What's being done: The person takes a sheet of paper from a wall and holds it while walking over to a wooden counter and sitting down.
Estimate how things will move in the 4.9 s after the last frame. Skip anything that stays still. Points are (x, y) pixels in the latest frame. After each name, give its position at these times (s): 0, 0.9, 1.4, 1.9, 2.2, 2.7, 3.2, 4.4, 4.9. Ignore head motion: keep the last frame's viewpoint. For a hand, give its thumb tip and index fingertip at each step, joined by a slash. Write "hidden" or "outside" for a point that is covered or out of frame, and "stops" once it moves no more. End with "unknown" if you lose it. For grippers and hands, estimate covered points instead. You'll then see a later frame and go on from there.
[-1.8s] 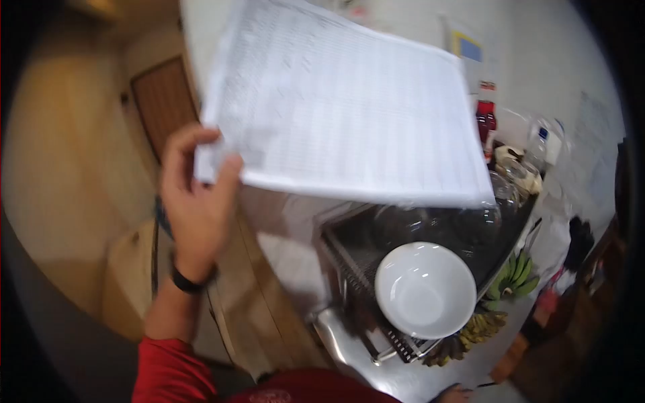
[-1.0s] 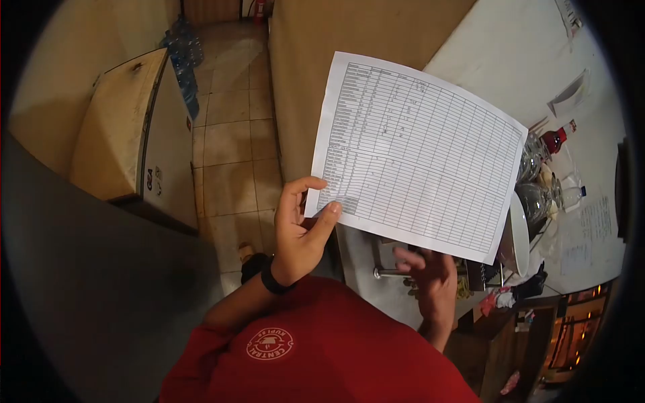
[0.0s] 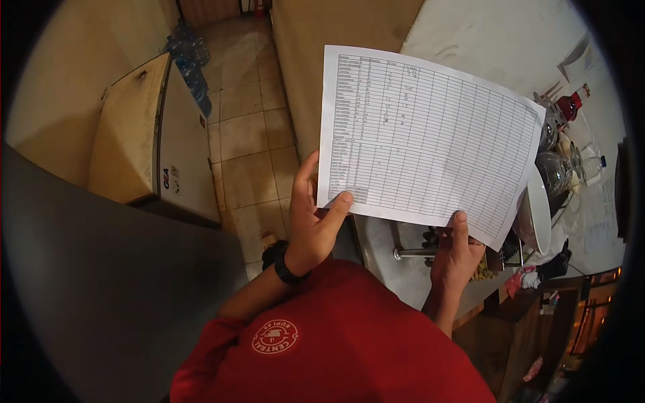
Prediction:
printed sheet of paper: (427, 144) (429, 150) (425, 146) (424, 146) (416, 156) (396, 153) (364, 142) (356, 157) (364, 168)
left hand: (345, 197)/(319, 152) (343, 201)/(341, 178) (341, 194)/(341, 178) (338, 192)/(341, 177) (320, 168)/(331, 156) (307, 107)/(324, 116) (295, 85)/(310, 97) (306, 88)/(321, 104) (315, 95)/(328, 112)
right hand: (463, 211)/(461, 213) (460, 213)/(461, 211) (456, 212)/(459, 209) (455, 210)/(459, 207) (449, 216)/(457, 209) (435, 214)/(444, 205) (388, 221)/(399, 217) (385, 254)/(385, 248) (396, 263)/(391, 256)

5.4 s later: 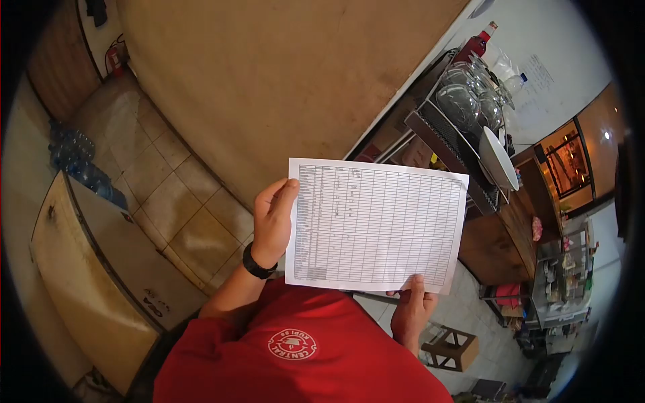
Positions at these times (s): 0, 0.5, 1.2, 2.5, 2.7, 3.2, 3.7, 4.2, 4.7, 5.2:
printed sheet of paper: (376, 227) (377, 228) (367, 230) (370, 227) (371, 227) (372, 231) (377, 235) stops
left hand: (294, 182)/(309, 188) (293, 181)/(307, 191) (280, 184)/(294, 195) (286, 180)/(298, 193) (287, 181)/(299, 195) (289, 186)/(299, 201) (293, 190)/(306, 202) (293, 195)/(305, 207) stops

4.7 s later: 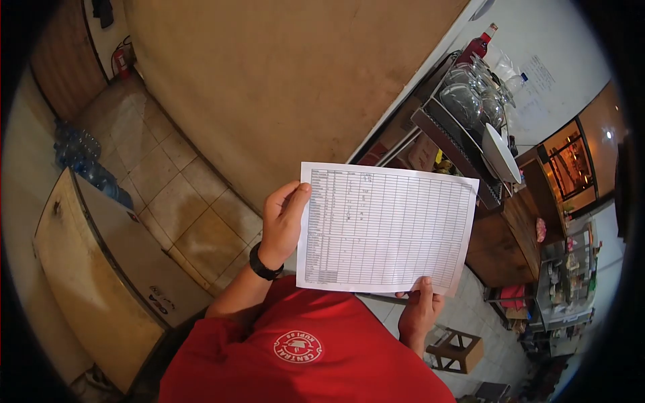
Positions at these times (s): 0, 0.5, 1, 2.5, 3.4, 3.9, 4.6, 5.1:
left hand: (307, 185)/(317, 197) (307, 184)/(316, 198) (306, 182)/(315, 195) (310, 180)/(321, 190) (301, 179)/(317, 188) (300, 177)/(317, 184) stops

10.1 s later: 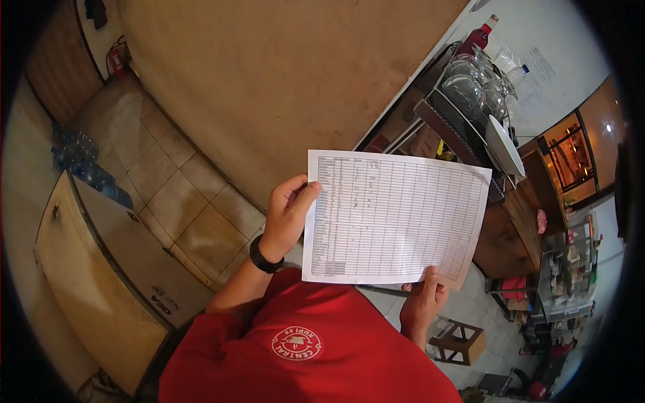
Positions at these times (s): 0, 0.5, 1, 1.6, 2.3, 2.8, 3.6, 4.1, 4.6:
printed sheet of paper: (395, 220) (395, 219) (394, 219) (395, 219) (397, 221) (397, 222) (412, 227) (457, 245) (490, 308)
left hand: (317, 184)/(327, 186) (318, 184)/(327, 188) (315, 182)/(326, 186) (316, 184)/(327, 188) (320, 187)/(330, 192) (322, 189)/(334, 190) (351, 194)/(360, 196) (422, 212)/(424, 214) (491, 277)/(488, 279)
right hand: (435, 267)/(424, 269) (435, 266)/(426, 270) (435, 267)/(423, 268) (436, 268)/(422, 270) (436, 270)/(424, 274) (436, 271)/(424, 275) (446, 275)/(432, 281) (472, 288)/(465, 289) (481, 346)/(481, 338)

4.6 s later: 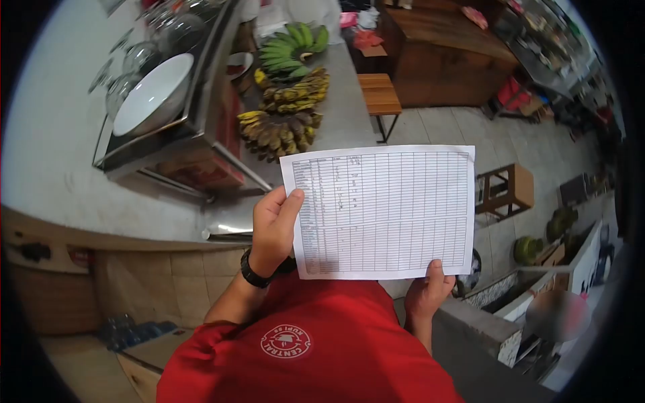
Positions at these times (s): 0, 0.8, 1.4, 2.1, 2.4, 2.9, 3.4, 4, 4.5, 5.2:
printed sheet of paper: (382, 213) (441, 241) (439, 218) (394, 170) (393, 170) (416, 169) (408, 187) (417, 197) (412, 200) (407, 190)
left hand: (298, 191)/(313, 189) (395, 186)/(404, 189) (394, 159)/(404, 164) (342, 114)/(355, 120) (340, 115)/(354, 121) (364, 112)/(376, 118) (366, 131)/(373, 135) (370, 138)/(380, 139) (369, 141)/(378, 143) (357, 129)/(371, 136)
right hand: (439, 262)/(435, 247) (449, 293)/(458, 277) (454, 273)/(462, 259) (421, 234)/(433, 223) (420, 237)/(431, 226) (441, 238)/(453, 225) (424, 254)/(436, 242) (432, 264)/(441, 249) (424, 265)/(436, 250) (425, 256)/(435, 242)

